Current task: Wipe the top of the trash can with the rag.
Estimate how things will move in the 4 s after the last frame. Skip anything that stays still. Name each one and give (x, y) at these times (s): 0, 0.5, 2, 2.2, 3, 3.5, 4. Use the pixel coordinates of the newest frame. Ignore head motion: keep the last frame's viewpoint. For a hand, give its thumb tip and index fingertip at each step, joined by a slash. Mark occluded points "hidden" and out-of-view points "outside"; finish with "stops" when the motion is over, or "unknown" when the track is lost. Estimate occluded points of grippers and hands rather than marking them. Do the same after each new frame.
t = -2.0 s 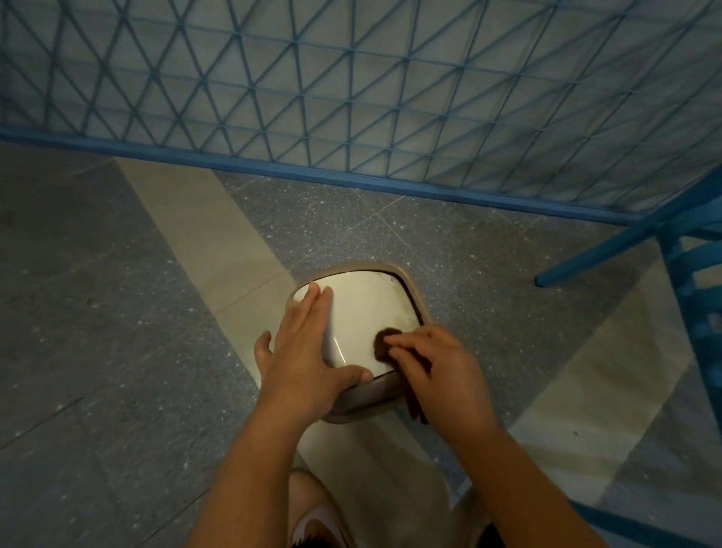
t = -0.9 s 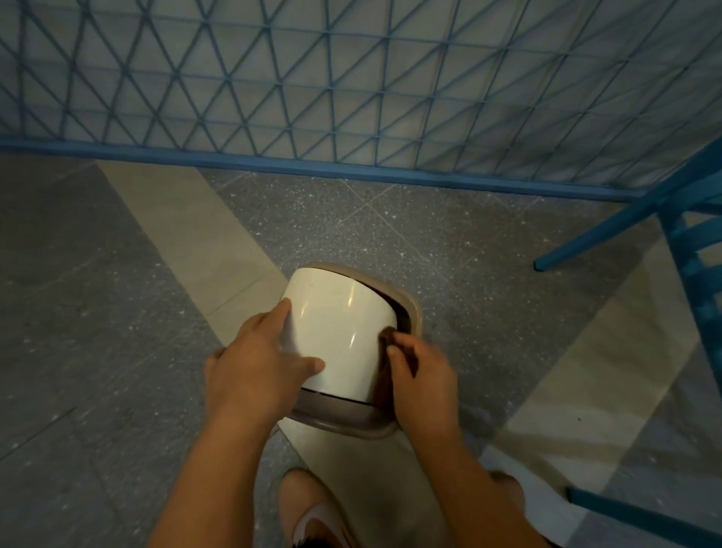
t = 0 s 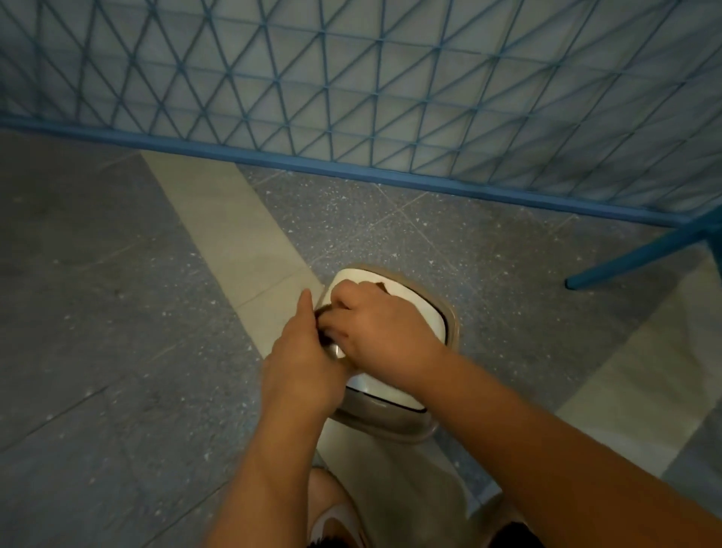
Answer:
brown trash can with white swing lid: (381, 348) (372, 348) (378, 358) (383, 364) (386, 364) (395, 351) (401, 330)
dark brown rag: (327, 322) (378, 286) (448, 461) (455, 485) (417, 423) (436, 408) (434, 399)
left hand: (367, 357)/(303, 284) (367, 358)/(315, 296) (350, 341)/(313, 273) (357, 349)/(334, 294) (360, 352)/(328, 294) (373, 343)/(342, 284) (376, 324)/(350, 278)
right hand: (325, 334)/(319, 332) (375, 274)/(366, 266) (458, 413)/(454, 399) (467, 428)/(462, 417) (423, 413)/(418, 395) (437, 396)/(434, 380) (435, 386)/(436, 373)

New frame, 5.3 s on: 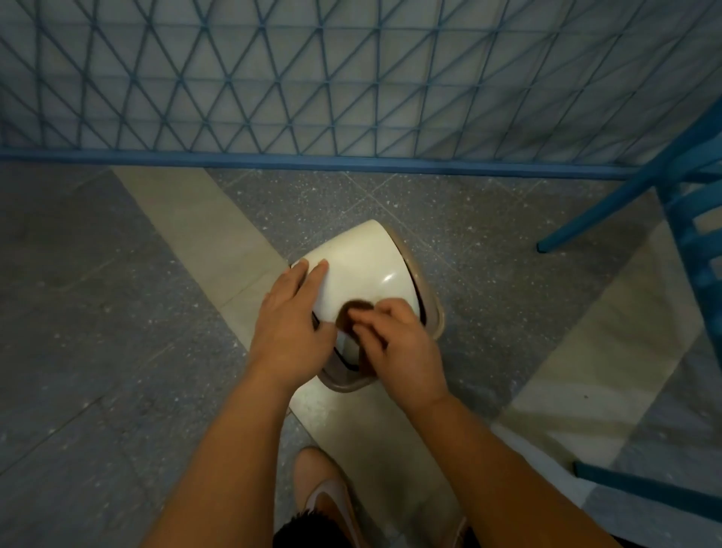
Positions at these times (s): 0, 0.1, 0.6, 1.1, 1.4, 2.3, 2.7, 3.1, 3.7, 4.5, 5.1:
dark brown rag: (355, 324) (358, 330) (355, 350) (366, 390) (418, 364) (351, 382) (361, 369) (334, 317) (365, 331) (429, 299) (433, 286)
left hand: (327, 317)/(319, 257) (315, 309)/(317, 257) (310, 304)/(318, 258) (336, 317)/(320, 258) (334, 316)/(324, 260) (300, 309)/(321, 262) (298, 312)/(321, 260) (300, 313)/(323, 263) (329, 307)/(325, 258) (347, 332)/(294, 283) (330, 314)/(281, 258)
right hand: (359, 325)/(354, 307) (364, 333)/(357, 319) (365, 371)/(352, 354) (366, 369)/(360, 358) (420, 352)/(414, 341) (351, 348)/(348, 344) (360, 353)/(355, 350) (338, 308)/(333, 297) (375, 332)/(367, 322) (428, 287)/(434, 263) (443, 270)/(444, 240)

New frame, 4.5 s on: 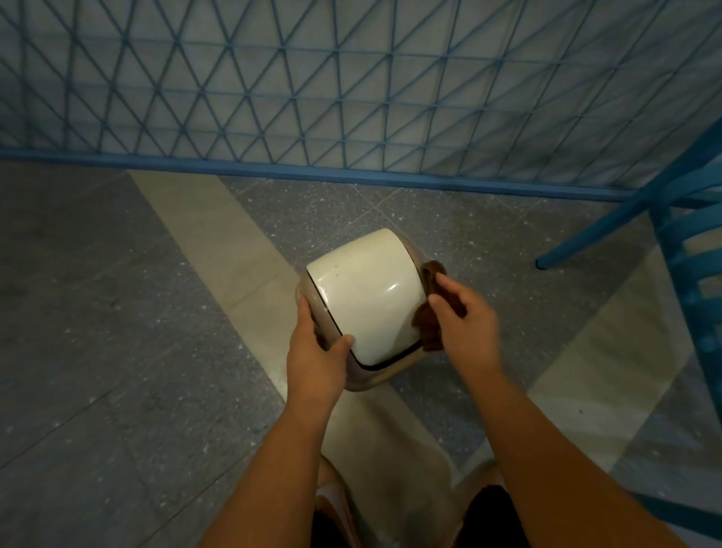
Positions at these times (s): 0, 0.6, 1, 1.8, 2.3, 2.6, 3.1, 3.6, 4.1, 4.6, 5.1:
dark brown rag: (431, 307) (436, 295) (355, 246) (319, 258) (327, 275) (325, 312) (364, 369) (329, 256) (429, 280) (456, 359) (430, 363)
left hand: (353, 336)/(305, 287) (338, 318)/(294, 264) (335, 316)/(308, 265) (333, 317)/(306, 265) (301, 286)/(322, 251) (297, 277)/(322, 253) (304, 278)/(324, 251) (343, 305)/(315, 249) (344, 306)/(317, 250) stops
right hand: (431, 297)/(437, 274) (445, 280)/(447, 252) (363, 251)/(358, 237) (328, 275)/(318, 260) (338, 288)/(321, 274) (336, 328)/(319, 316) (378, 385)/(364, 380) (346, 257)/(328, 249) (427, 250)/(417, 243) (452, 329)/(437, 323) (437, 346)/(437, 328)

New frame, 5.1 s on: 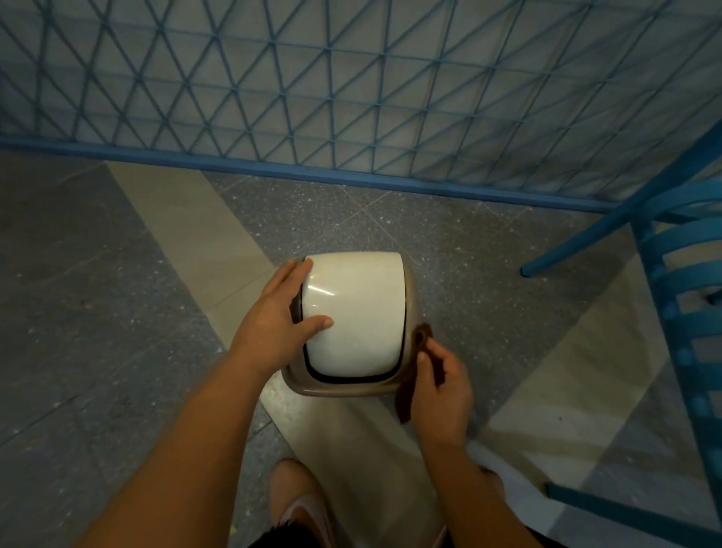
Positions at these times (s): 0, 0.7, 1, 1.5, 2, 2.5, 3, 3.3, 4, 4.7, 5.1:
brown trash can with white swing lid: (353, 321) (358, 315) (358, 321) (362, 322) (383, 325) (385, 316) (378, 318) (377, 317) (380, 318) (381, 315) (391, 288)
dark brown rag: (415, 373) (348, 418) (315, 416) (439, 375) (440, 418) (426, 419) (371, 286) (372, 310) (359, 305) (443, 352) (449, 316)
left hand: (329, 318)/(307, 254) (311, 322)/(293, 282) (311, 321)/(296, 281) (318, 321)/(294, 284) (327, 311)/(316, 290) (333, 311)/(318, 294) (346, 325)/(353, 252) (338, 330)/(354, 250) (338, 334)/(356, 255) (344, 324)/(310, 256) (339, 294)/(338, 248)
right hand: (423, 355)/(423, 337) (362, 400)/(371, 384) (319, 397)/(319, 374) (453, 354)/(454, 335) (450, 389)/(438, 374) (432, 392)/(439, 373) (376, 309)/(370, 277) (386, 333)/(370, 304) (372, 331)/(353, 300) (447, 319)/(452, 304) (461, 291)/(458, 272)

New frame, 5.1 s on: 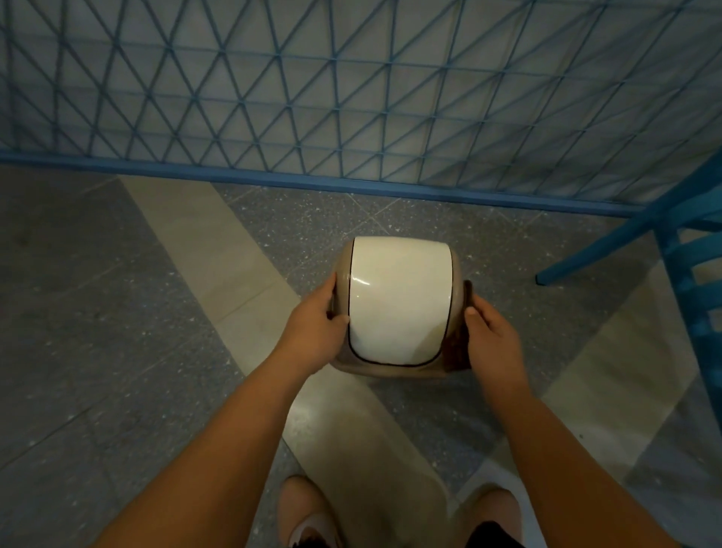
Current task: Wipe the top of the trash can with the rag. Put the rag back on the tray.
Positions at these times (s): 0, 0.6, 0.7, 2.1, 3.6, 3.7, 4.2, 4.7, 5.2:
brown trash can with white swing lid: (398, 305) (403, 278) (404, 279) (402, 269) stops
dark brown rag: (459, 333) (459, 318) (460, 330) (436, 453) outside outside outside outside outside
left hand: (344, 312)/(343, 264) (351, 280)/(350, 240) (353, 282)/(349, 241) (424, 409)/(414, 399) outside outside outside outside outside
right hand: (471, 308)/(468, 287) (471, 295)/(464, 275) (471, 305)/(462, 286) (457, 443)/(446, 387) outside outside outside outside outside

